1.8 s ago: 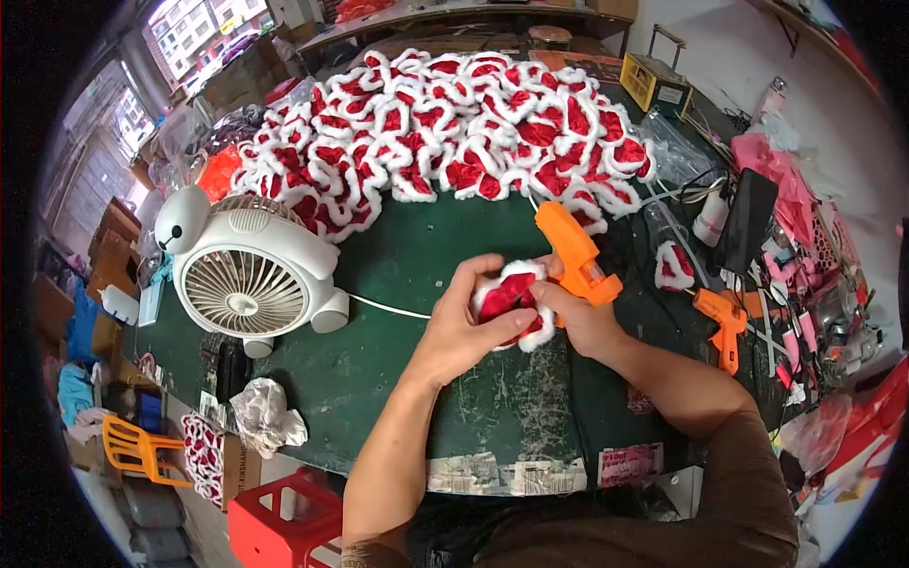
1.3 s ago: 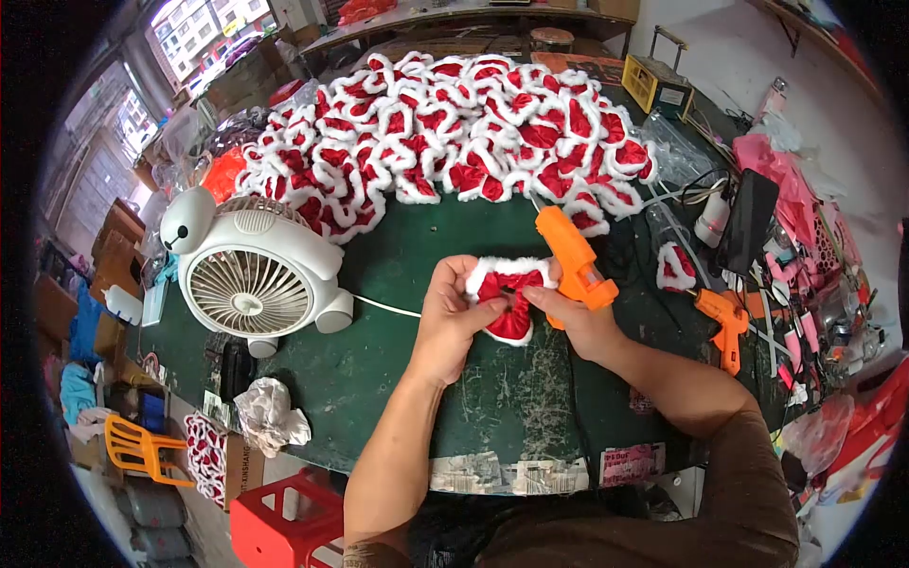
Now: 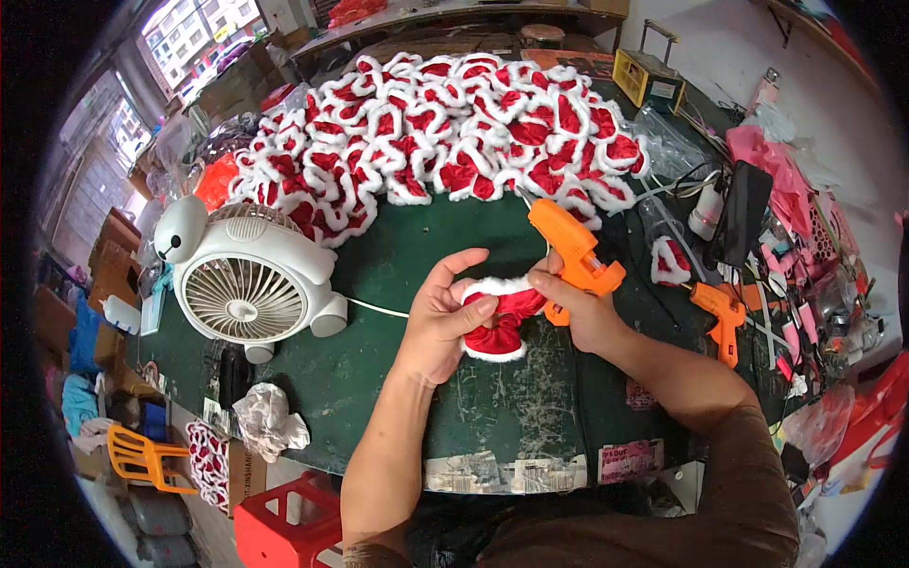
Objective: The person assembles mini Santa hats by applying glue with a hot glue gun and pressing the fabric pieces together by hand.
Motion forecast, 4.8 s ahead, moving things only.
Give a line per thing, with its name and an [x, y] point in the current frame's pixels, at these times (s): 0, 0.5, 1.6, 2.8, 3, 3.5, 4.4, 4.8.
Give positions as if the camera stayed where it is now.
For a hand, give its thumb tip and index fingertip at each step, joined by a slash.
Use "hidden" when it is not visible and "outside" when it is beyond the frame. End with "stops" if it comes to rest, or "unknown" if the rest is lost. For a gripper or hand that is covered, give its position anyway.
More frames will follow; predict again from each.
orange hot glue gun: [571, 246] [572, 241] [551, 257] [538, 294] stops
red fabric piece with white fur trim: [498, 315] [498, 305] [502, 325] [447, 301] stops
left hand: [493, 302]/[483, 255] [491, 292]/[484, 259] [521, 326]/[513, 270] [460, 294]/[458, 270] [460, 296]/[457, 271] [463, 298]/[460, 272] [456, 295]/[450, 270] [455, 296]/[452, 270]
right hand: [539, 284]/[551, 270] [540, 272]/[552, 262] [521, 296]/[533, 286] [523, 327]/[525, 315] [521, 334]/[525, 320] [520, 333]/[520, 316] [525, 326]/[514, 312] [526, 325]/[516, 314]

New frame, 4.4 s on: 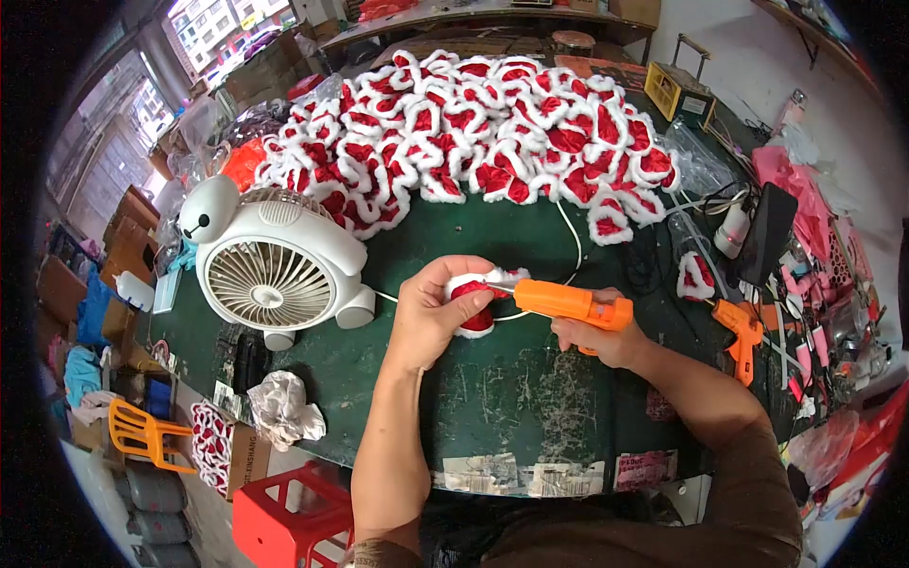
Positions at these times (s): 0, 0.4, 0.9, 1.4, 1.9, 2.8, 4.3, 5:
orange hot glue gun: [570, 302] [570, 301] [570, 302] [567, 304] [567, 305] [574, 308] [583, 277] [585, 275]
red fabric piece with white fur trim: [474, 301] [476, 303] [476, 304] [475, 308] [475, 312] [469, 308] [519, 321] [523, 323]
left hand: [491, 295]/[487, 269] [490, 296]/[488, 270] [489, 300]/[489, 272] [492, 304]/[491, 276] [493, 308]/[493, 276] [480, 305]/[479, 270] [534, 332]/[529, 269] [538, 320]/[521, 254]
right hand: [556, 329]/[545, 316] [557, 328]/[547, 317] [556, 330]/[544, 314] [554, 332]/[543, 319] [554, 334]/[542, 317] [559, 336]/[549, 322] [553, 313]/[562, 294] [556, 307]/[570, 299]

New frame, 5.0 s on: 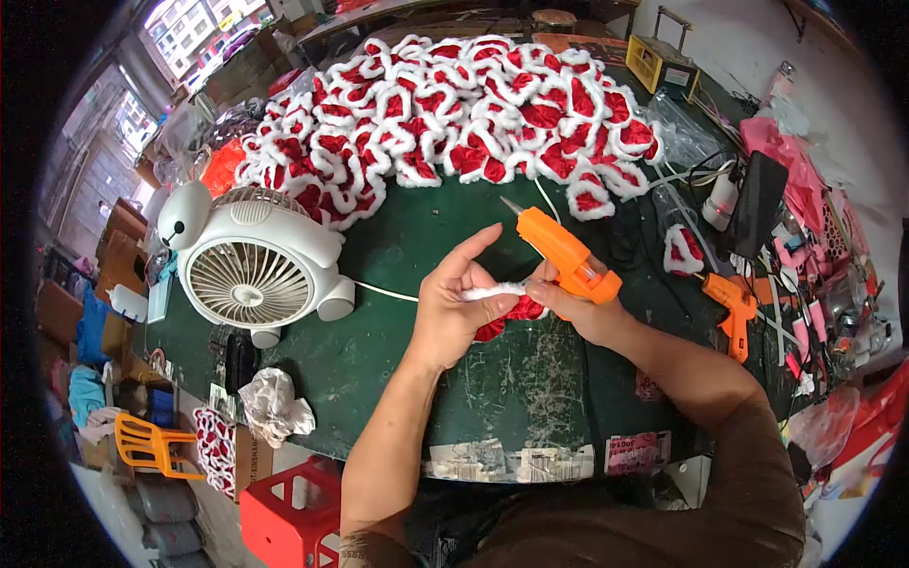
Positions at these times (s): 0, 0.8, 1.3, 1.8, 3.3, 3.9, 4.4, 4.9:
orange hot glue gun: [564, 254] [559, 249] [554, 263] [567, 250] [572, 247] [618, 235] [627, 233] [557, 239]
red fabric piece with white fur trim: [501, 307] [502, 301] [494, 332] outside hidden hidden hidden hidden
red fabric piece with white fur trim: [589, 200] [589, 200] [589, 200] [589, 200] [589, 200] [589, 200] [574, 189] [497, 261]
left hand: [516, 303]/[495, 236] [523, 308]/[508, 247] [502, 324]/[485, 270] outside outside [471, 188]/[467, 173] [566, 191]/[562, 173] [490, 275]/[470, 263]
right hand: [535, 289]/[549, 280] [530, 282]/[536, 264] [532, 298]/[536, 288] [543, 276]/[547, 272] [547, 274]/[551, 261] [569, 259]/[582, 225] [583, 243]/[604, 221] [511, 286]/[535, 262]

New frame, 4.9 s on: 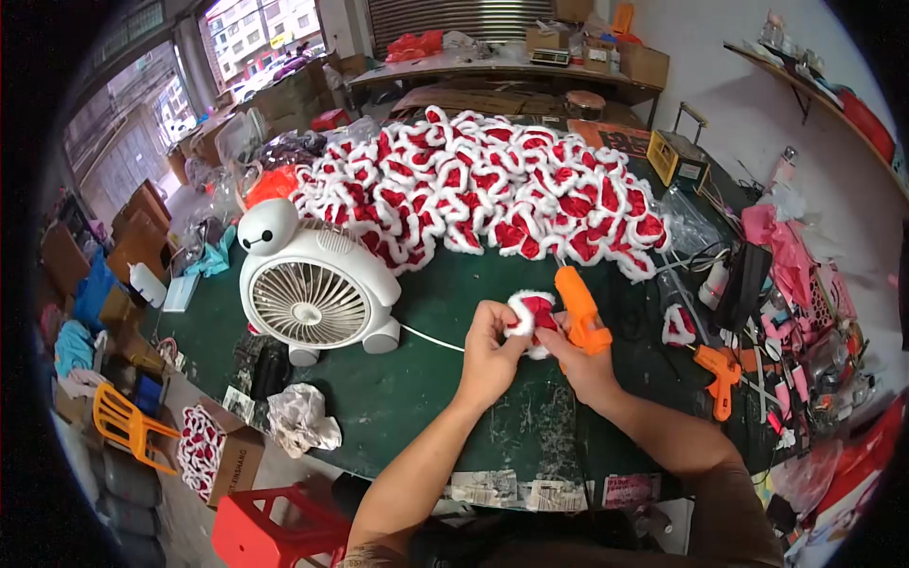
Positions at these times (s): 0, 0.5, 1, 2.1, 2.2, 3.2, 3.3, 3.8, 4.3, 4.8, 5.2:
orange hot glue gun: [581, 308] [566, 305] [550, 310] [542, 306] [548, 302] [558, 300] [562, 298] [561, 299] [547, 309] [549, 306] [538, 310]
red fabric piece with white fur trim: [531, 321] [508, 335] [505, 346] [521, 368] [522, 369] [523, 319] [522, 324] [511, 348] [510, 356] stops
left hand: [525, 332]/[511, 320] [505, 327]/[500, 311] [511, 340]/[503, 315] [526, 368]/[501, 298] [526, 369]/[501, 298] [527, 353]/[494, 287] [513, 339]/[478, 288] [505, 337]/[495, 300] [518, 354]/[509, 307] [520, 351]/[513, 307] [521, 353]/[503, 299]
right hand: [540, 342]/[562, 325] [532, 337]/[549, 319] [521, 343]/[534, 325] [517, 338]/[529, 322] [520, 333]/[532, 318] [526, 329]/[539, 312] [531, 327]/[544, 312] [534, 337]/[542, 318] [520, 342]/[531, 322] [523, 337]/[534, 329] [513, 345]/[525, 325]

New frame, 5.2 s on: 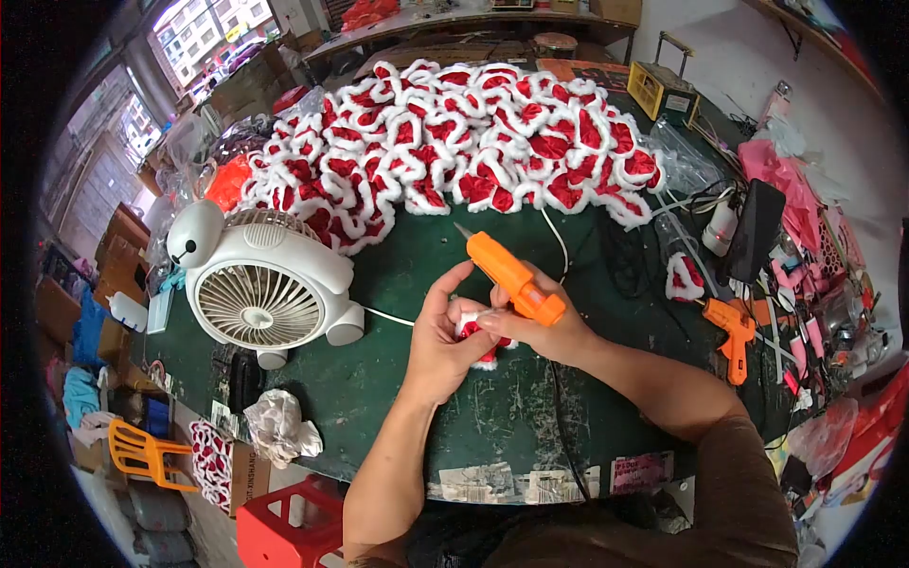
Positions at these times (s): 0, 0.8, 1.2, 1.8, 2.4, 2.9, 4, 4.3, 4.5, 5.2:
orange hot glue gun: [513, 277] [532, 262] [529, 267] [532, 264] [519, 276] [521, 271] [531, 261] [552, 274] [550, 328] [538, 326]
red fabric piece with white fur trim: [483, 337] [486, 296] [480, 322] [483, 325] [484, 338] [488, 340] [486, 344] [472, 333] [468, 340] [462, 342]
left hand: [498, 331]/[470, 267] [507, 331]/[458, 257] [486, 312]/[458, 267] [481, 320]/[463, 269] [494, 332]/[467, 266] [499, 339]/[473, 267] [490, 339]/[498, 319] [473, 325]/[474, 298] [466, 334]/[466, 309] [463, 333]/[465, 305]
right hand: [487, 322]/[499, 297] [503, 294]/[513, 281] [501, 305]/[511, 292] [505, 307]/[515, 291] [494, 317]/[502, 295] [495, 313]/[500, 284] [506, 296]/[508, 288] [529, 306]/[521, 299] [536, 355]/[533, 339] [527, 355]/[518, 332]

